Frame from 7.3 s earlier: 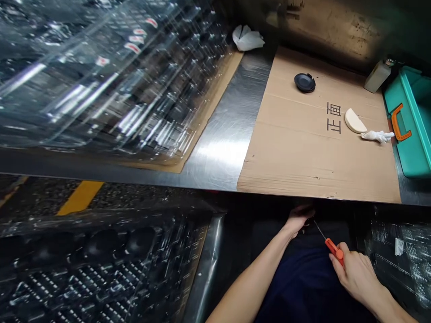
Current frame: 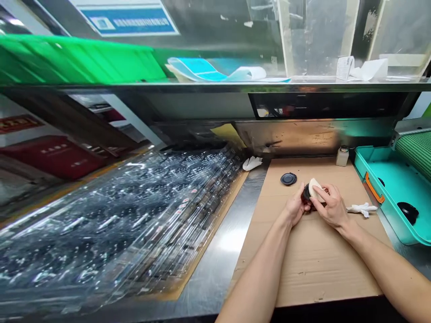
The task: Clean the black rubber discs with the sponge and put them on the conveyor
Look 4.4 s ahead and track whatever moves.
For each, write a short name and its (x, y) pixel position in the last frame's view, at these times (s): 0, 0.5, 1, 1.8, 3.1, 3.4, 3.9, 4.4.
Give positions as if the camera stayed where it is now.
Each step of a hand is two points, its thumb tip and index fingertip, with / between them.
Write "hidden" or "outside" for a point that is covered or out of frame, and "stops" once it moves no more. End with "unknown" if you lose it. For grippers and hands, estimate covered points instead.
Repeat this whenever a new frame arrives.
cream half-round sponge: (315, 188) (312, 192) (319, 183) (318, 195) (317, 189) (320, 189) (330, 189) (329, 188)
small twisted white cloth: (362, 209) (362, 209) (362, 209) (362, 209) (362, 209) (362, 209) (349, 204) (334, 199)
left hand: (305, 181)/(312, 189) (305, 187)/(316, 184) (303, 188)/(312, 188) (308, 186)/(317, 187) (308, 189)/(317, 187) (300, 186)/(308, 185) (298, 186)/(305, 180) (299, 183)/(314, 186)
right hand: (314, 198)/(311, 187) (311, 198)/(309, 190) (317, 194)/(316, 186) (316, 196)/(313, 193) (314, 197)/(316, 192) (319, 192)/(321, 187) (337, 196)/(336, 188) (331, 190)/(332, 195)

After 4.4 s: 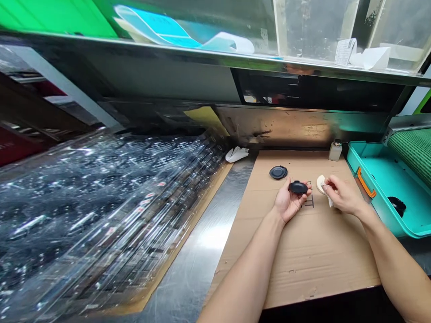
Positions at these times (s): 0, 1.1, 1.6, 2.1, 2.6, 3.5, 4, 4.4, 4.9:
small twisted white cloth: (328, 194) (330, 183) (345, 150) hidden hidden (311, 187) (311, 190) (312, 191) (315, 187)
black rubber disc: (298, 188) (305, 192) (307, 192) (307, 192) (307, 191) (305, 193) (305, 186) (304, 189) (305, 191)
left hand: (290, 178)/(306, 180) (296, 179)/(311, 184) (300, 178)/(313, 184) (300, 175)/(313, 182) (300, 175)/(313, 182) (302, 181)/(312, 182) stops
right hand: (325, 185)/(326, 190) (324, 180)/(324, 181) (344, 146)/(343, 143) (339, 142)/(338, 142) (344, 144)/(339, 141) (309, 185)/(306, 188) (306, 187)/(303, 189) stops

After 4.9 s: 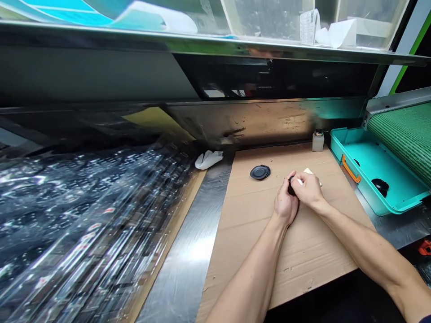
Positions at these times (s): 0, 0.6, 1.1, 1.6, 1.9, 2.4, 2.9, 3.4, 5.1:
small twisted white cloth: (299, 181) (296, 184) (315, 170) (298, 186) hidden hidden hidden (310, 175) (326, 179)
left hand: (287, 179)/(295, 172) (286, 179)/(295, 172) (276, 180)/(294, 177) (282, 177)/(296, 179) (284, 178)/(296, 181) (286, 177)/(296, 181) (287, 177)/(298, 182) (282, 179)/(301, 183) unknown
right hand: (292, 182)/(291, 187) (291, 182)/(289, 185) (311, 167)/(309, 167) (295, 185)/(291, 184) (290, 187)/(286, 189) (294, 187)/(290, 190) (295, 187)/(291, 190) (309, 174)/(305, 173) (339, 219)/(325, 219)

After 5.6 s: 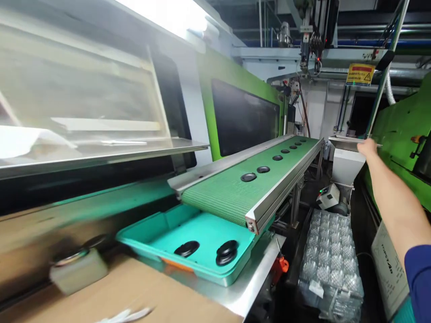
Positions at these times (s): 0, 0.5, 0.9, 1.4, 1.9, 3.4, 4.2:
small twisted white cloth: (125, 316) (125, 316) (125, 316) (104, 322) outside outside hidden
black rubber disc: (249, 177) (249, 177) (249, 178) outside outside outside outside

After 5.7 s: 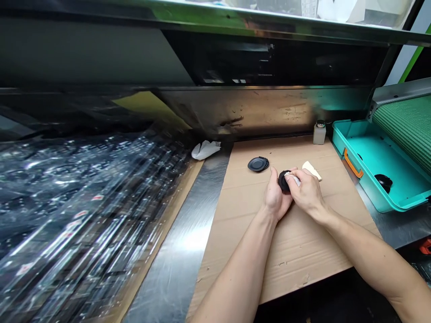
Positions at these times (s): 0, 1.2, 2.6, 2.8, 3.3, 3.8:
cream half-round sponge: (311, 170) (278, 180) (292, 166) (312, 160) (323, 171) (323, 171)
small twisted white cloth: (293, 179) (334, 200) (334, 200) (334, 200) (307, 194) (271, 172)
black rubber disc: (284, 182) (284, 173) (283, 178) stops
left hand: (276, 168)/(296, 168) (273, 169)/(286, 166) stops
right hand: (289, 175)/(287, 176) (280, 187)/(277, 181) (293, 173)/(294, 169) (312, 162)/(313, 158) (314, 191)/(314, 194) (285, 182)/(281, 176)

